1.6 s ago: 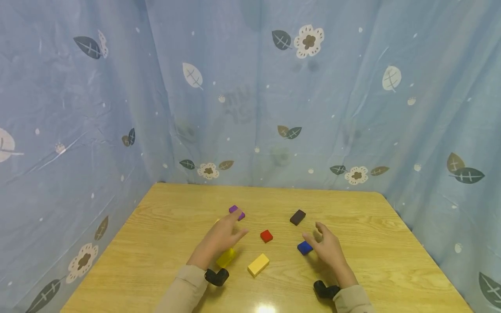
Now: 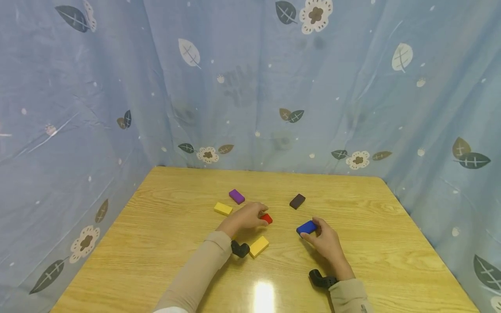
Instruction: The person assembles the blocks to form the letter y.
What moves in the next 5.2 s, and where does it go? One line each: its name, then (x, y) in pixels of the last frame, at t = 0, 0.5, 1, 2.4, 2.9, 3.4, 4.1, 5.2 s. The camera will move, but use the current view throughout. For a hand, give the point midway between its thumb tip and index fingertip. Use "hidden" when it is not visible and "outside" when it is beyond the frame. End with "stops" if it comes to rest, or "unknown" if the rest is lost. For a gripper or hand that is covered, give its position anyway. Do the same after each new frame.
blue rectangular block: (307, 228) (307, 227) (307, 228) (301, 219) (292, 214) (289, 213) stops
right hand: (310, 227) (309, 228) (309, 227) (302, 220) (295, 214) (290, 213) stops

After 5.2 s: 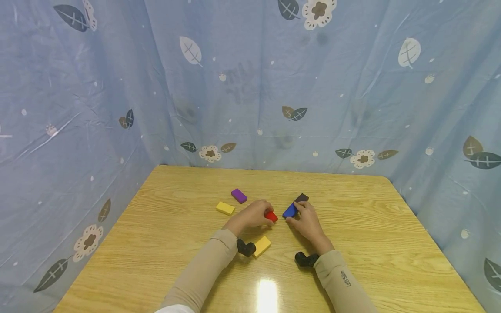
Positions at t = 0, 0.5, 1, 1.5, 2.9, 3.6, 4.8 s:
small red square block: (271, 217) (272, 217) (273, 217) (273, 217) (279, 218) (282, 217) (285, 216)
left hand: (275, 219) (276, 219) (277, 219) (278, 220) (282, 221) (284, 222) (287, 223)

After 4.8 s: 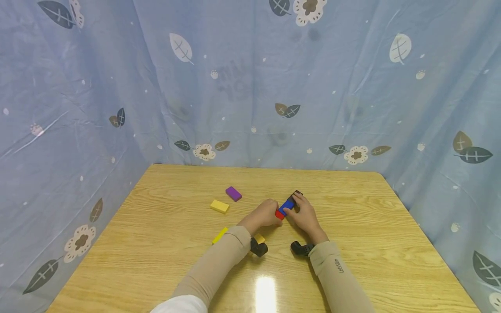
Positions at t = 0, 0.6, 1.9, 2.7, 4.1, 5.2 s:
left hand: (282, 220) (282, 220) (281, 220) (266, 203) (221, 207) (221, 208)

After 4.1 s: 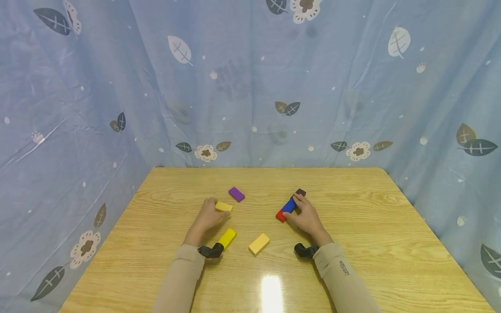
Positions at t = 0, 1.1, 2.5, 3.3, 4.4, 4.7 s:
pale yellow rectangular block: (223, 207) (222, 206) (232, 198) (254, 198) (268, 204) (270, 206)
left hand: (223, 207) (223, 208) (234, 198) (255, 199) (270, 206) (272, 207)

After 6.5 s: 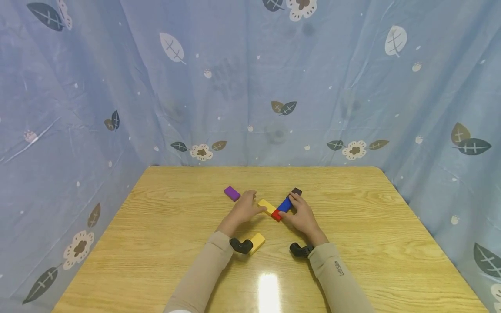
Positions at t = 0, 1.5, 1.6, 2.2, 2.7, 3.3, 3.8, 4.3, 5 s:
purple rectangular block: (233, 193) (233, 193) (233, 193) (233, 193) (233, 194) (232, 192) (233, 190) (242, 189) (253, 194)
left hand: (262, 200) (231, 195) (232, 195) (234, 195) (234, 197) (232, 194) (234, 192) (243, 190) (254, 196)

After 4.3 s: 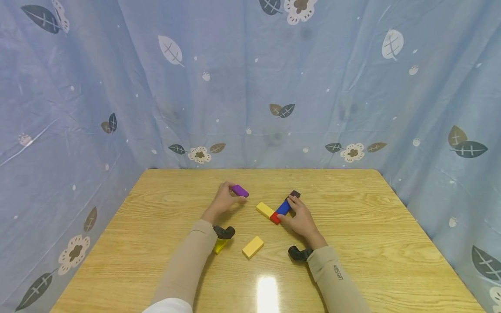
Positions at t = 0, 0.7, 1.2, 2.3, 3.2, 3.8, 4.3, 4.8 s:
purple rectangular block: (240, 191) (251, 197) stops
left hand: (241, 193) (253, 199) (254, 200) (254, 202) (251, 209) (258, 241) (259, 246) (256, 249)

